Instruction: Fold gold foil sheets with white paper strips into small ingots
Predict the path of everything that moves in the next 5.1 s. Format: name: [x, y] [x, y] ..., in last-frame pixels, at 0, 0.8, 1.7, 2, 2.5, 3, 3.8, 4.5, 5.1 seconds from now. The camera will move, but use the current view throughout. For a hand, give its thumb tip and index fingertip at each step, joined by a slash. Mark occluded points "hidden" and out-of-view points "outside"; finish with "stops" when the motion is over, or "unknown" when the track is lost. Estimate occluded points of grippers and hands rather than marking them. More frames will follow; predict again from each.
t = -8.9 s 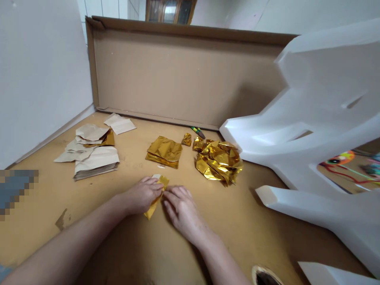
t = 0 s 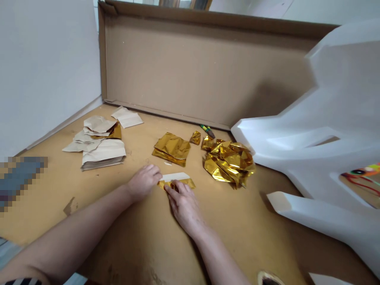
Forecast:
folded gold foil strip with white backing: [174, 179] [175, 183] [170, 185] [168, 185] [169, 187] [168, 184] stops
left hand: [158, 181]/[159, 183] [161, 185]/[158, 189] [157, 183]/[155, 184] [159, 184]/[155, 183] [165, 196]/[161, 185] [167, 201]/[166, 190] [166, 209]/[172, 192] stops
right hand: [169, 191]/[161, 185] [161, 201]/[157, 188] [181, 195]/[176, 193] [176, 202]/[173, 197] [182, 200]/[174, 195] [182, 193]/[174, 192] [178, 187]/[179, 189] [181, 186]/[183, 187] [176, 184]/[178, 180]

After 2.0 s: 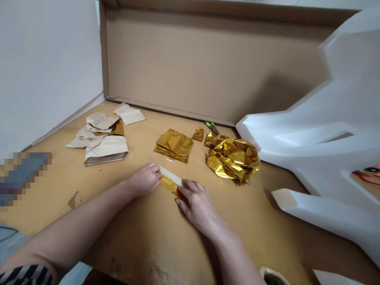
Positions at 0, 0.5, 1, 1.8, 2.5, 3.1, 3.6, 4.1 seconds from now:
left hand: [162, 180]/[157, 180] [168, 191]/[163, 181] [169, 197]/[169, 186] [168, 204]/[174, 188] [169, 204]/[173, 189] [168, 204]/[174, 189] [171, 198]/[176, 186] [160, 173]/[165, 170]
right hand: [178, 197]/[175, 193] [184, 195]/[176, 191] [184, 189]/[177, 188] [181, 183]/[182, 185] [184, 182]/[185, 184] [179, 180]/[180, 177] [181, 182]/[179, 177] [182, 183]/[178, 175]

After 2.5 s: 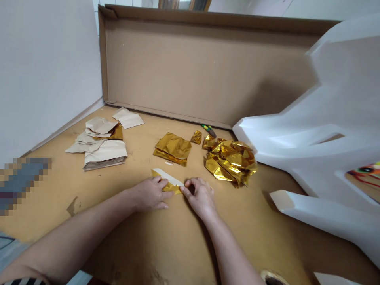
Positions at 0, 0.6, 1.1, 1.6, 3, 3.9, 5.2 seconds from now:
left hand: [168, 208]/[172, 193] [168, 208]/[173, 192] [170, 202]/[175, 189] [158, 176]/[164, 174] [158, 177]/[159, 182] [168, 189]/[168, 188] [160, 186]/[162, 184]
right hand: [182, 186]/[184, 187] [177, 183]/[179, 180] [180, 186]/[178, 180] [181, 186]/[177, 179] [187, 185]/[179, 189] [175, 187]/[170, 179] [186, 189]/[184, 186]

